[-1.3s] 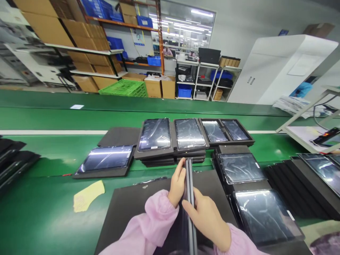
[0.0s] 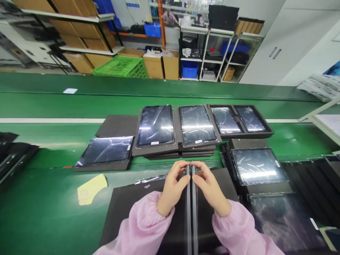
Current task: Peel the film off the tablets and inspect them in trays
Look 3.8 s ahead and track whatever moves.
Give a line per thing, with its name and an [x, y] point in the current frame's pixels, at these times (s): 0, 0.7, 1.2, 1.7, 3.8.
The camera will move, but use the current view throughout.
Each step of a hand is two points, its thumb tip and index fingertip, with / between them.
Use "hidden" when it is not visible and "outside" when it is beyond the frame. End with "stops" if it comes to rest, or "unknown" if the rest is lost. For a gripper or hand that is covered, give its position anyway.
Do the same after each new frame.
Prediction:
grey tablet with protective film: [194, 210] [193, 221] [194, 235] [193, 233] outside
grey tablet with protective film: [189, 210] [188, 221] [189, 235] [188, 233] [206, 253]
left hand: [187, 176]/[190, 165] [189, 182]/[190, 164] [191, 189]/[189, 161] [180, 229]/[179, 198] [197, 220]/[196, 189]
right hand: [193, 177]/[190, 166] [192, 185]/[189, 164] [191, 188]/[190, 161] [201, 233]/[200, 208] [208, 214]/[209, 190]

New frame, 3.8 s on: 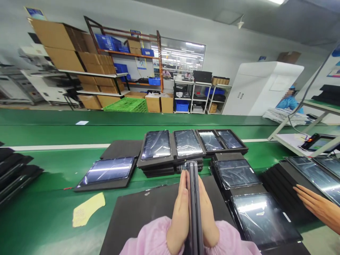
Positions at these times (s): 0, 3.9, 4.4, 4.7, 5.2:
grey tablet with protective film: [197, 209] [181, 207] [178, 223] [217, 202] [206, 213]
grey tablet with protective film: [192, 209] hidden hidden hidden [169, 211]
left hand: [186, 190]/[186, 174] [172, 226]/[173, 215] [156, 225]/[160, 223] unknown
right hand: [193, 186]/[192, 170] [208, 195]/[212, 196] [193, 206]/[190, 201] [214, 199]/[212, 181] [192, 191]/[200, 200]

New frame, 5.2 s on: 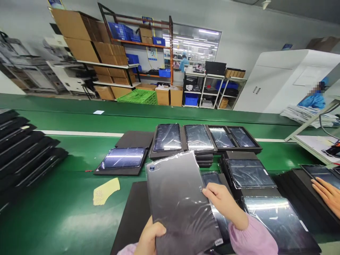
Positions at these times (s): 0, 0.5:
right hand: [205, 189]/[212, 198] [192, 231]/[198, 250]

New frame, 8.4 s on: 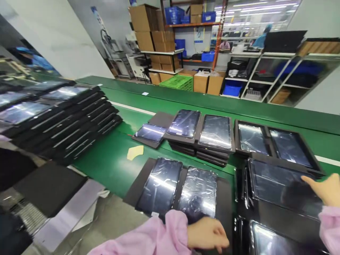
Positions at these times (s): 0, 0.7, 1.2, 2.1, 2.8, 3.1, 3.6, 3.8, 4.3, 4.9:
grey tablet with protective film: [160, 186] [160, 186] [160, 186] [160, 186] [160, 186] [160, 186] [160, 186] [160, 186] [160, 186] [159, 178]
grey tablet with protective film: [199, 193] [199, 193] [199, 193] [199, 193] [199, 193] [199, 193] [199, 193] [199, 193] [196, 203] [159, 188]
left hand: [214, 227]/[215, 227] [144, 213]/[153, 198] [141, 185]/[143, 174] [147, 172]/[158, 167] [178, 213]/[188, 210] [180, 197]/[185, 186] [179, 191]/[189, 176] [177, 188]/[191, 186] [170, 215]/[179, 223] [146, 185]/[151, 175]

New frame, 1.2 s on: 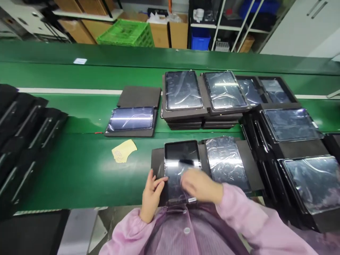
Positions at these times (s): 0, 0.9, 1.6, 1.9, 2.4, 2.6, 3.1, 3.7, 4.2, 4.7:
grey tablet with protective film: [182, 172] [182, 172] [182, 172] [182, 172] [182, 172] [182, 172] [182, 172] [186, 167] [191, 160] [228, 200]
grey tablet with protective film: [227, 164] [227, 164] [227, 164] [227, 164] [227, 164] [227, 164] [230, 170] [186, 175] [192, 184] [229, 207]
left hand: [162, 182]/[156, 170] [159, 166]/[169, 155] [214, 185]/[221, 178] [212, 172]/[209, 161] [204, 167]/[208, 150] [201, 165]/[213, 157] [208, 191]/[220, 192] [167, 179]/[166, 167] [176, 177]/[172, 169] [210, 214]/[208, 194]
right hand: [185, 182]/[185, 187] [192, 155]/[191, 159] [227, 137]/[227, 138] [243, 183]/[241, 186] [238, 172]/[235, 155] [239, 150]/[237, 141] [239, 162]/[238, 161] [198, 165]/[202, 168] [211, 193]/[207, 174] [247, 206]/[245, 188]

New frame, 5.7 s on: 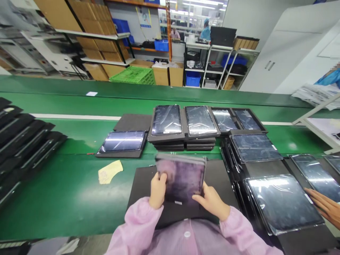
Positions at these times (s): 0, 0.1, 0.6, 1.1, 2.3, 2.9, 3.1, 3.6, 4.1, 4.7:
grey tablet with protective film: [181, 174] [197, 182] [192, 192] [191, 185] [191, 187] [191, 189] [191, 188] [191, 189] [192, 189] [197, 194]
grey tablet with protective film: [180, 182] [186, 184] [188, 191] [188, 185] [187, 186] [187, 189] [187, 188] [187, 189] [189, 189] [192, 193]
left hand: [168, 172]/[171, 173] [174, 166]/[178, 167] [186, 156]/[187, 150] [187, 156]/[188, 150] [189, 161]/[188, 149] [189, 164]/[188, 149] [188, 161]/[188, 149] [188, 159]/[188, 149] [184, 191]/[184, 176] [186, 154]/[191, 149]
right hand: [194, 195]/[193, 184] [194, 193]/[196, 174] [192, 164]/[191, 161] [190, 156]/[188, 151] [190, 160]/[188, 149] [189, 164]/[188, 148] [190, 161]/[188, 149] [189, 160]/[188, 149] [196, 182]/[194, 169] [194, 155]/[192, 147]

